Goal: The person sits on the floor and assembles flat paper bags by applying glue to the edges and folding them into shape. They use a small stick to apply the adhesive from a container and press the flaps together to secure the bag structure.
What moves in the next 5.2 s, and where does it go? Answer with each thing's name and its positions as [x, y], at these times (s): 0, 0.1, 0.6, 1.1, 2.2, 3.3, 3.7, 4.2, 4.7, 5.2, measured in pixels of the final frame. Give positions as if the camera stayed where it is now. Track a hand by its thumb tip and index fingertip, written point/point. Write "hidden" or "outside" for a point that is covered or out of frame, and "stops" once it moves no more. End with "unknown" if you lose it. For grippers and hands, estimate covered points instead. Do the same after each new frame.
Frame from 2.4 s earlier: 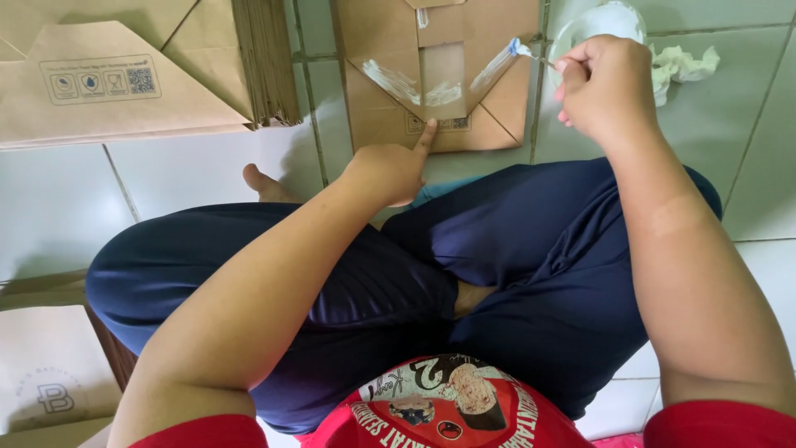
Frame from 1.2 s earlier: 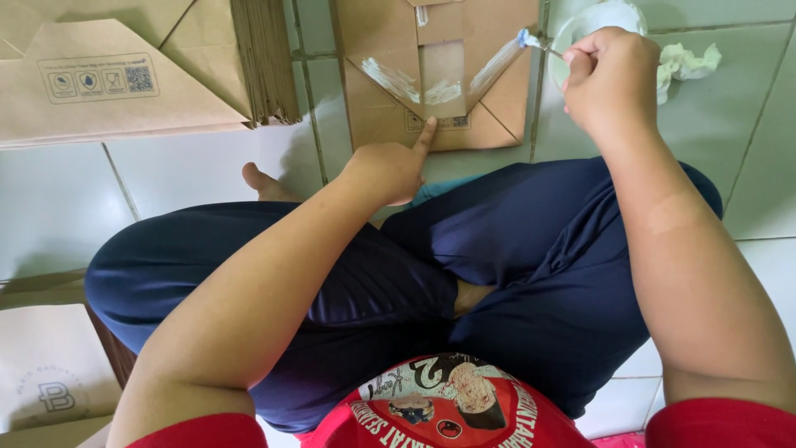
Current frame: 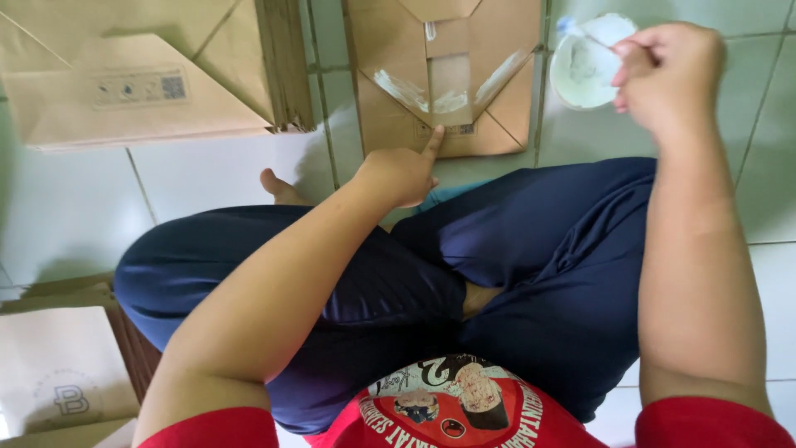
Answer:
small glue stick applicator: [597, 41] [633, 31] [605, 85] hidden [620, 94] stops
brown paper bag: [445, 60] [444, 58] [441, 30] [445, 39] outside outside outside outside outside outside
left hand: [435, 180]/[439, 128] [436, 180]/[441, 128] [431, 180]/[442, 129] [413, 131]/[401, 134] [371, 105]/[356, 103] [371, 83]/[357, 87] [364, 91]/[358, 79] [375, 75]/[359, 22] [413, 85]/[449, 34] [410, 88]/[449, 38]
right hand: [626, 47]/[614, 52] [664, 40]/[650, 49] [624, 81]/[616, 104] [537, 108]/[547, 111] [457, 69]/[463, 73] [396, 109]/[379, 87] [412, 54]/[400, 42] [482, 81]/[463, 39] [473, 71]/[467, 22] [493, 91]/[499, 52]

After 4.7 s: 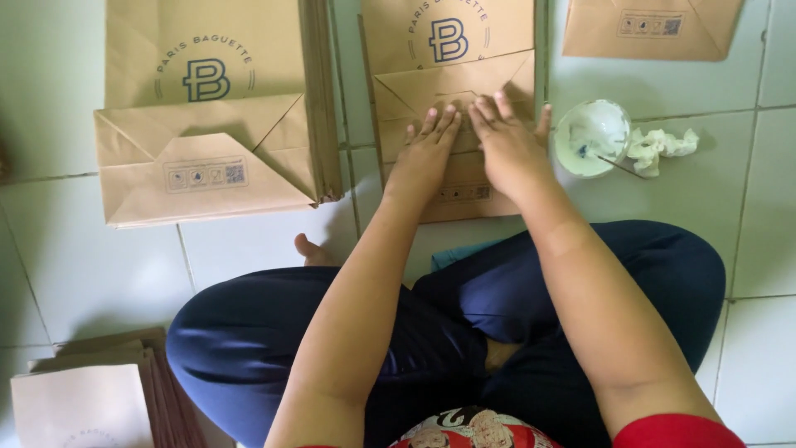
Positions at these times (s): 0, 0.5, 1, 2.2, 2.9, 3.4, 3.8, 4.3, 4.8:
brown paper bag: [451, 62] [449, 62] [454, 60] [460, 63] [452, 88] [450, 91] [436, 90] [443, 93] [455, 106]
left hand: [427, 157]/[457, 116] [425, 161]/[458, 120] [442, 157]/[451, 139] [453, 164]/[438, 158] [414, 149]/[395, 156] [423, 144]/[403, 164] [371, 167]/[385, 179] [370, 179]/[378, 184] [379, 199]/[384, 205]
right hand: [480, 146]/[473, 107] [498, 161]/[502, 128] [505, 165]/[520, 180] [473, 144]/[485, 156] [463, 163]/[469, 171] [481, 115]/[499, 148] [522, 139]/[521, 143] [514, 142]/[528, 133] [502, 143]/[517, 114]

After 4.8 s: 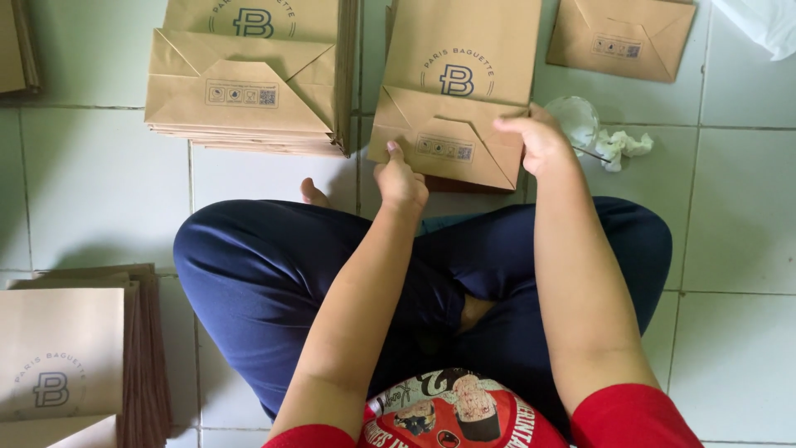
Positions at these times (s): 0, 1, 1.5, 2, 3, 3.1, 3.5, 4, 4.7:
brown paper bag: [458, 81] [289, 19] [241, 30] [252, 25] [243, 22] [247, 21] stops
brown paper bag: [455, 87] [455, 87] [455, 87] [455, 87] [455, 87] [455, 87] [455, 87] [455, 87] [452, 28]
left hand: [387, 141]/[388, 158] [173, 146]/[188, 125] [174, 119]/[159, 112] [108, 82]/[126, 52] [110, 69]/[143, 38] [124, 74]/[157, 49] [92, 92]/[112, 71] [431, 172]/[428, 127] [434, 126]/[436, 125]
right hand: [494, 122]/[508, 102] outside [315, 17]/outside [338, 28]/[347, 23] [332, 34]/[319, 46] [335, 35]/[314, 45] [399, 46]/[387, 35] [526, 113]/[527, 91] [497, 122]/[498, 118]

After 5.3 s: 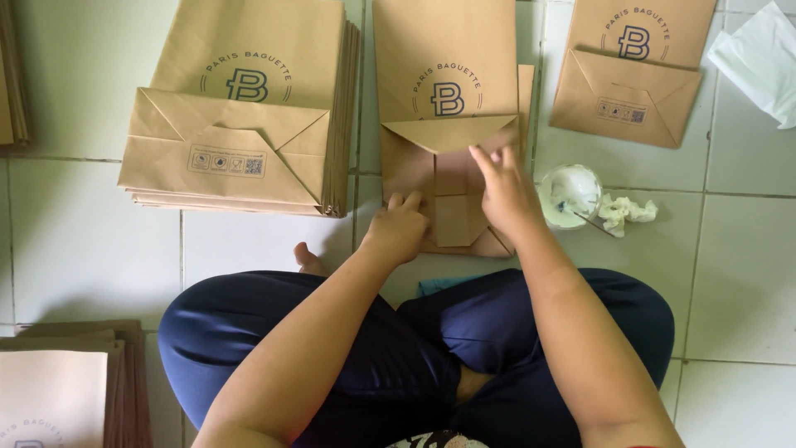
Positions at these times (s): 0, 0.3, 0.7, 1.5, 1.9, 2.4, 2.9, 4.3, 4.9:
brown paper bag: [448, 112] [448, 114] [451, 114] [455, 119] [458, 122] [459, 122] [462, 137] stops
left hand: [410, 239]/[420, 233] [407, 241]/[421, 231] [405, 195]/[411, 175] [421, 192]/[388, 159] [422, 188]/[387, 161] [414, 179]/[385, 165] [419, 165]/[386, 167] [399, 147]/[378, 146] [398, 147]/[380, 147]
right hand: [499, 186]/[474, 147] [471, 149]/[471, 113] [460, 160]/[468, 120] [429, 189]/[432, 172] [437, 180]/[436, 169] [427, 188]/[427, 171] [430, 206]/[420, 192] [412, 209]/[411, 210] [413, 203]/[415, 203]

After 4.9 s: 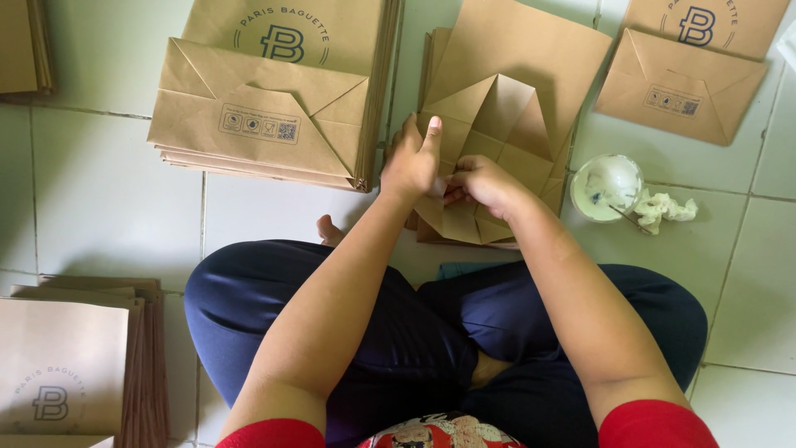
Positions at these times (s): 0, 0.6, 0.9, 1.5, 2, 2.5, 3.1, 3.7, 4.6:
brown paper bag: [505, 115] [504, 116] [503, 116] [502, 121] [499, 118] [496, 123] [496, 122] [496, 123] [513, 131]
left hand: [435, 117]/[413, 117] [433, 118]/[411, 118] [433, 120]/[413, 121] [422, 155]/[406, 126] [415, 151]/[410, 133] [422, 144]/[406, 135] [417, 133]/[410, 135] [415, 145]/[412, 139] [429, 166]/[422, 152]
right hand: [442, 178]/[445, 178] [444, 174]/[444, 172] [437, 161]/[423, 167] [428, 176]/[425, 160] [438, 174]/[421, 159] [429, 199]/[423, 198] [434, 204]/[429, 152] [458, 163]/[456, 135] [657, 223]/[659, 225]

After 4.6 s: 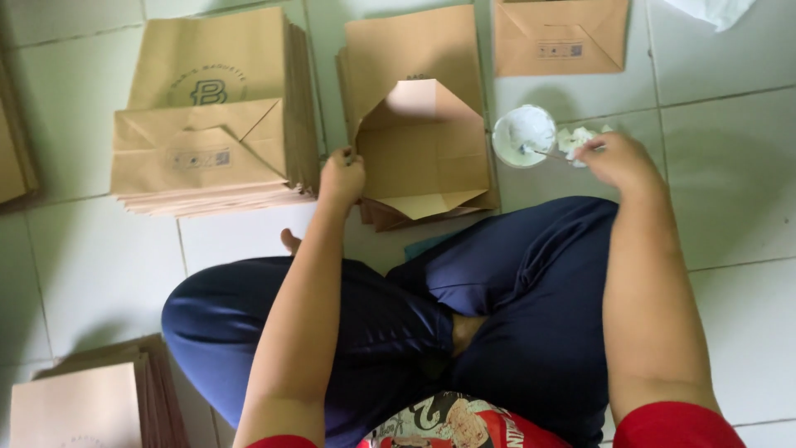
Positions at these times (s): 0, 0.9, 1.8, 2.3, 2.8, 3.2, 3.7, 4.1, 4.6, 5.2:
small glue stick applicator: [549, 154] [537, 121] [517, 135] [524, 134] [546, 119] [548, 130] [568, 113] [441, 124] [385, 133] [391, 141]
brown paper bag: [418, 109] [419, 100] [418, 101] [418, 101] [418, 102] [417, 101] [416, 109] [415, 101] [410, 99] [403, 98]
left hand: [354, 158]/[351, 150] [365, 135]/[350, 143] [363, 136]/[351, 142] [365, 134]/[353, 142] [361, 135]/[351, 141] [361, 134]/[351, 141] [344, 131]/[342, 139] [357, 121]/[356, 132] [357, 124]/[357, 133] [350, 125]/[350, 133]
right hand: [573, 153]/[579, 156] [558, 120]/[554, 118] [540, 130]/[541, 133] [545, 129]/[547, 134] [572, 119]/[569, 126] [573, 133]/[572, 135] [576, 121]/[576, 131] [468, 116]/[467, 118] [396, 130]/[397, 135] [404, 134]/[405, 139]

